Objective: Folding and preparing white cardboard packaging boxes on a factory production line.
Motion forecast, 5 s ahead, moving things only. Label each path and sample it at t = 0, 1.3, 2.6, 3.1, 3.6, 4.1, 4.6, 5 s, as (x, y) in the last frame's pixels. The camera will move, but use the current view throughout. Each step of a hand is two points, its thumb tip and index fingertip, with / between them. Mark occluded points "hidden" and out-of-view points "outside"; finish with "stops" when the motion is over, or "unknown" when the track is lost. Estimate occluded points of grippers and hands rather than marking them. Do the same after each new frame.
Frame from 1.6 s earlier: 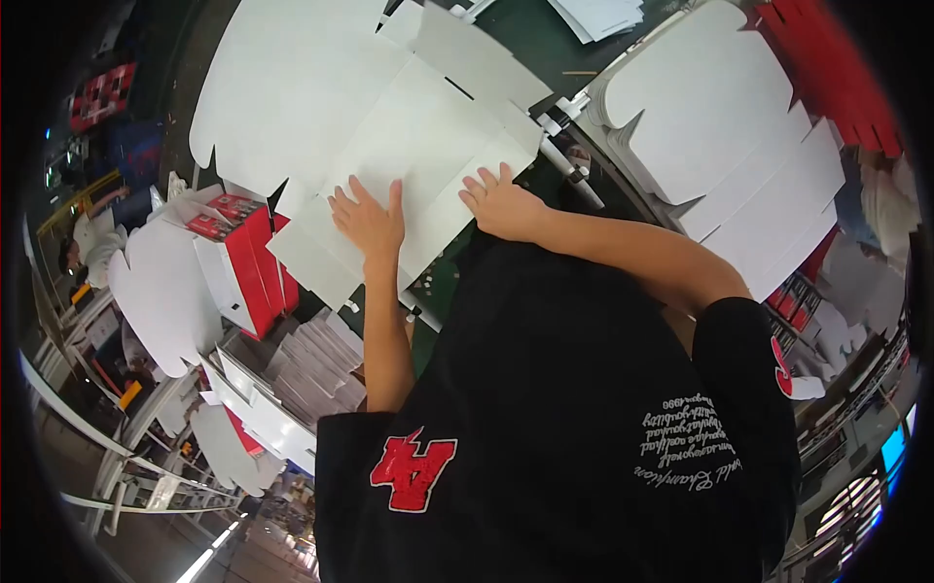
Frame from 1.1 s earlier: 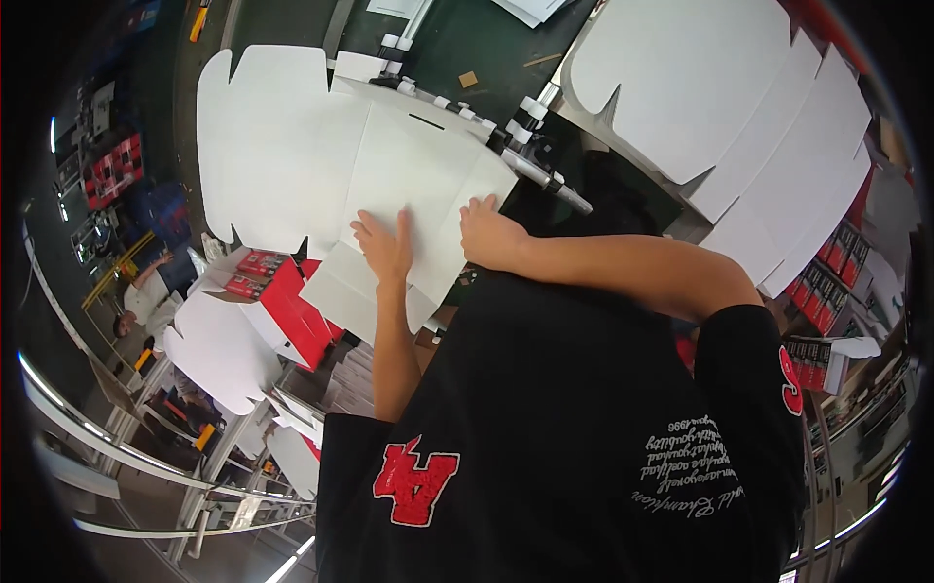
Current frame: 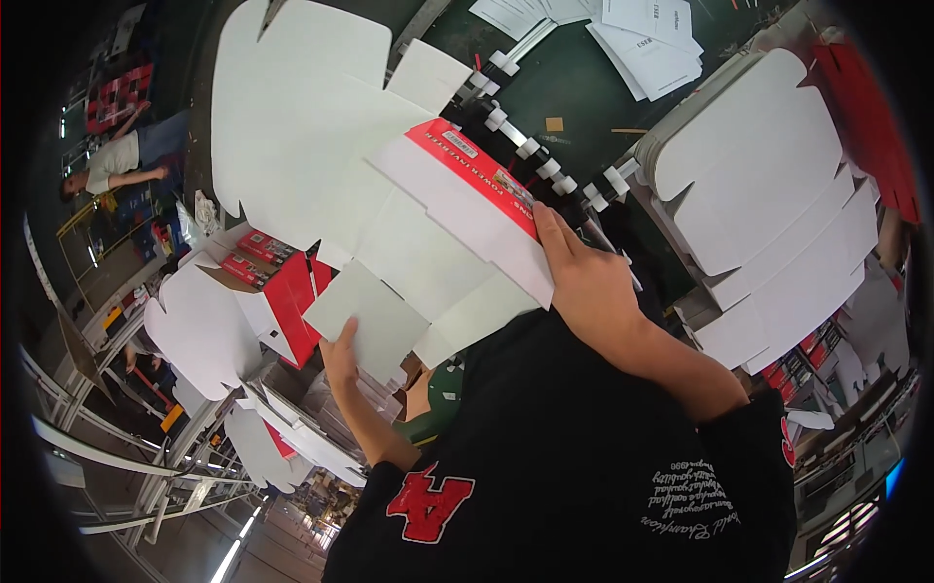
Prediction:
white and red cardboard box: (372, 197) (410, 201) (420, 190) (414, 192) (421, 195) (401, 208) (409, 231) (419, 201)
left hand: (354, 316)/(344, 306) (442, 88)/(462, 57) (360, 247)/(357, 248) (353, 255)/(354, 248) (354, 254)/(351, 256) (354, 284)/(338, 299) (369, 303)/(348, 304) (444, 320)/(430, 326)
right hand: (569, 259)/(551, 207) (569, 148)/(585, 135) (623, 128)/(638, 125) (628, 129)/(643, 117) (634, 129)/(653, 119) (600, 152)/(616, 136) (568, 182)/(588, 119) (595, 233)/(596, 193)

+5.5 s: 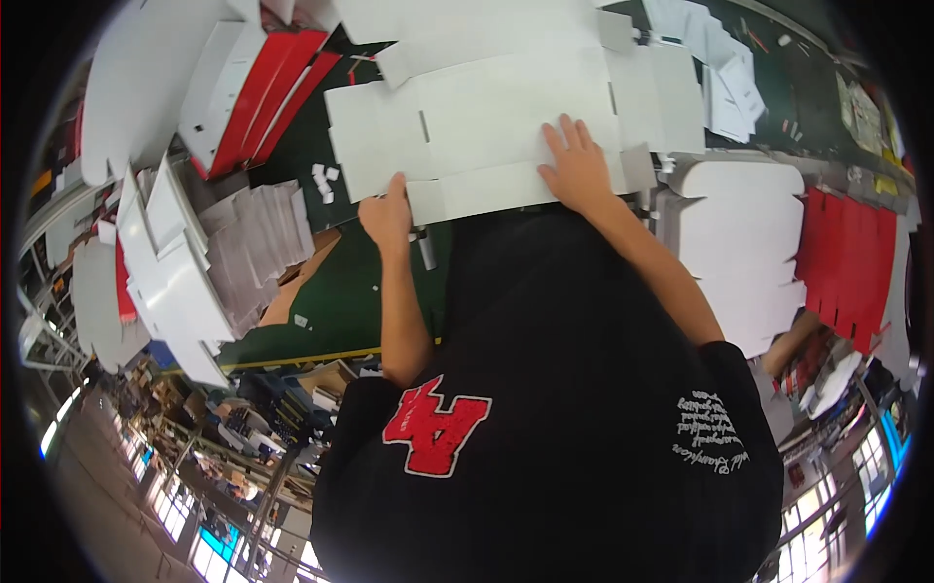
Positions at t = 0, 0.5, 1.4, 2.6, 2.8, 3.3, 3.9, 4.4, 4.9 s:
white and red cardboard box: (504, 70) (509, 56) (493, 56) (504, 76) (500, 78) (498, 78) (494, 53) (503, 67) (504, 65)
left hand: (405, 174)/(400, 196) (457, 207)/(437, 166) (477, 186)/(478, 178) (520, 172)/(495, 146) (516, 161)/(470, 98) (487, 144)/(465, 113) (369, 123)/(348, 122) (403, 96)/(395, 90) (402, 79)/(416, 82)
right hand: (548, 166)/(551, 125) (641, 164)/(688, 141) (515, 95)/(519, 56) (544, 163)/(534, 92) (545, 163)/(530, 92) (551, 131)/(549, 81) (650, 82)/(659, 86) (615, 77)/(618, 78) (597, 55)/(612, 62)

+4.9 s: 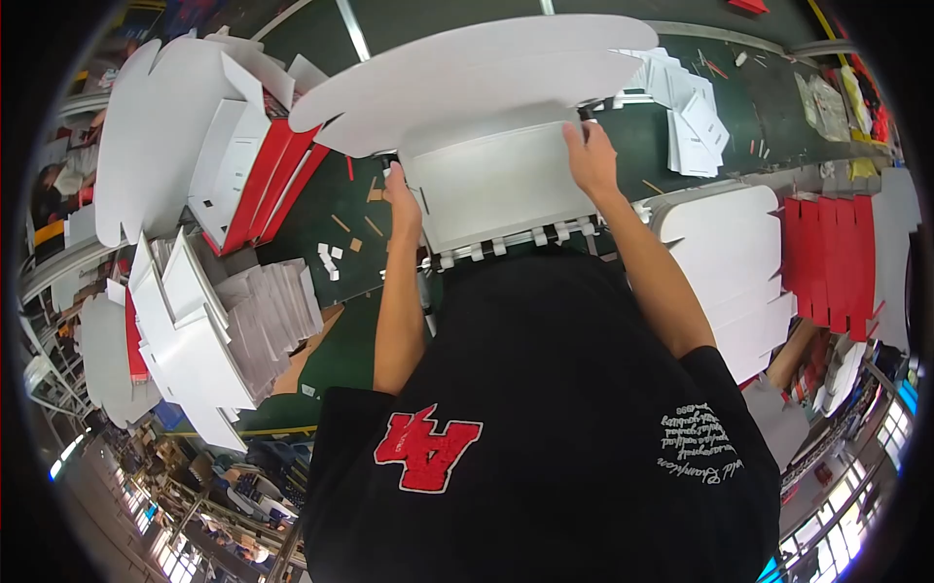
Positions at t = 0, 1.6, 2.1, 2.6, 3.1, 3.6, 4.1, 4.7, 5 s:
white and red cardboard box: (489, 143) (494, 137) (515, 150) (510, 173) (501, 162) (496, 172) (500, 183) (500, 180) (472, 184)
left hand: (398, 162)/(411, 162) (466, 194)/(415, 183) (478, 197)/(422, 189) (438, 198)/(433, 193) (442, 190)/(431, 199) (435, 189)/(427, 193) (438, 201)/(428, 196) (430, 182)/(417, 166) (420, 184)/(409, 180)
right hand: (572, 124)/(586, 127) (439, 94)/(437, 61) (438, 139)/(473, 146) (458, 146)/(476, 159) (429, 141)/(463, 145) (429, 145)/(454, 145) (427, 150)/(450, 153) (421, 151)/(438, 147) (424, 155)/(441, 143)

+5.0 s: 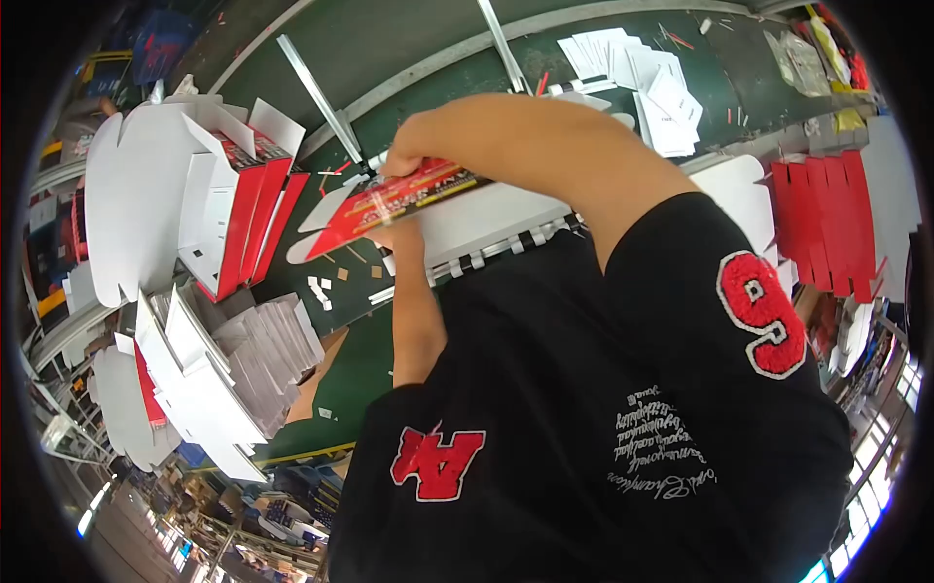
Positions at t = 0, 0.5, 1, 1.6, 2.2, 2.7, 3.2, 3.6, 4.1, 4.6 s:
white and red cardboard box: (455, 192) (475, 139) (486, 180) (499, 146) (490, 157) (483, 167) (480, 172) (451, 151) (440, 169) (452, 180)
left hand: (406, 196)/(395, 193) (498, 171)/(480, 144) (555, 118)/(533, 126) (545, 106)/(541, 104) (534, 113)/(539, 118) (525, 124)/(522, 134) (536, 124)/(534, 114) (403, 80)/(394, 97) (423, 234)/(407, 232) (416, 228)/(408, 223)
right hand: (403, 171)/(420, 155) (635, 147)/(641, 125) (568, 218)/(570, 177) (566, 180)/(555, 166) (519, 171)/(535, 168) (531, 155)/(537, 146) (541, 156)/(547, 145) (562, 152)/(570, 123) (560, 139)/(567, 107) (467, 264)/(498, 243)

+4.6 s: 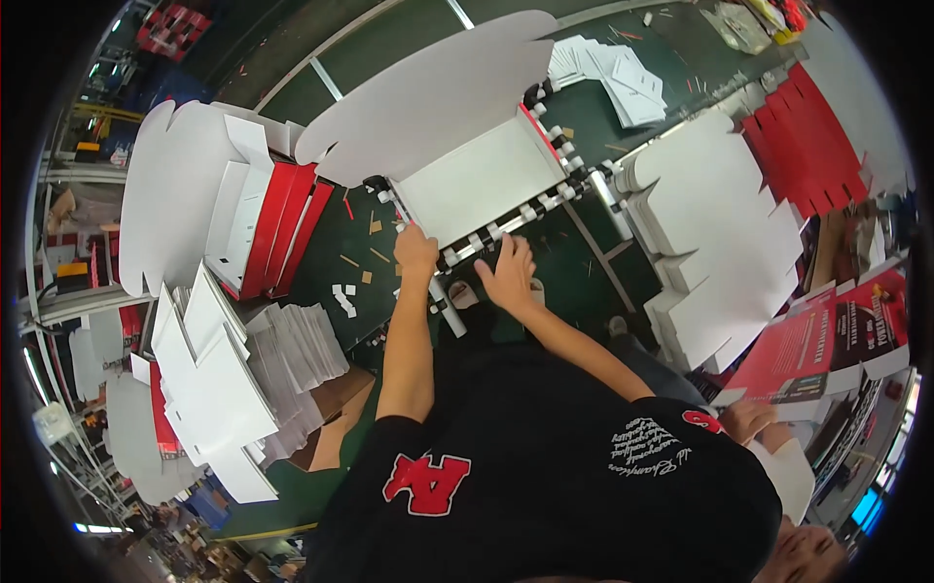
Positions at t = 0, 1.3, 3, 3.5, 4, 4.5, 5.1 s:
white and red cardboard box: (455, 153) (417, 196) stops
left hand: (430, 239)/(421, 238) (432, 273)/(436, 282) (400, 332)/(379, 308) (413, 372)/(408, 357) (378, 373)/(378, 364) unknown
right hand: (484, 259)/(510, 234) (468, 292)/(462, 303) (506, 399)/(504, 396) (532, 419)/(529, 425) (525, 427)/(527, 426) (535, 422)/(539, 418) (530, 425)/(536, 419)

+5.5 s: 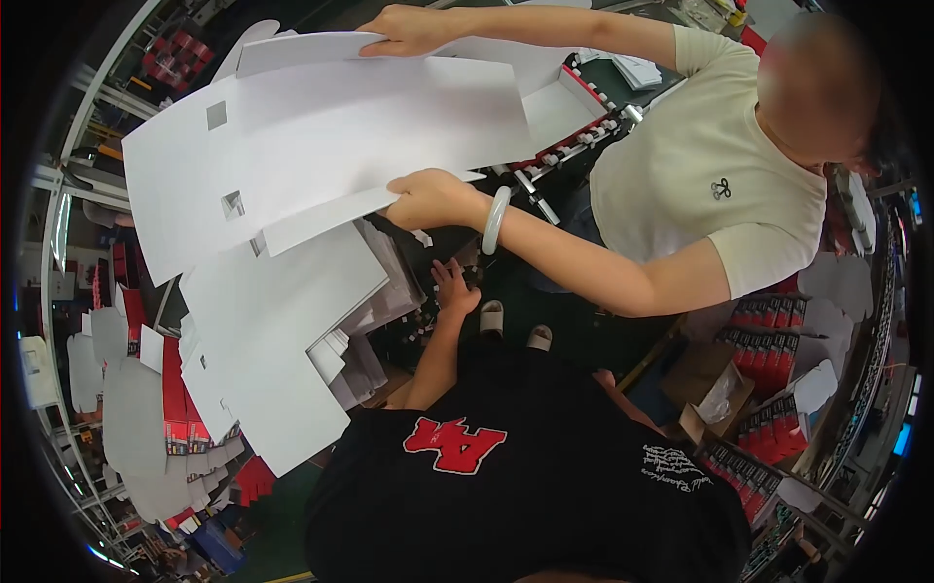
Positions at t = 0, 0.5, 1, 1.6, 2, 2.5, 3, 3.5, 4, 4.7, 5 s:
right hand: (592, 373)/(595, 368) (592, 373)/(594, 368) (593, 373)/(596, 370) (598, 362)/(603, 357) (597, 350)/(601, 345) (603, 350)/(603, 349) (544, 314)/(549, 315) (554, 313)/(557, 319) stops

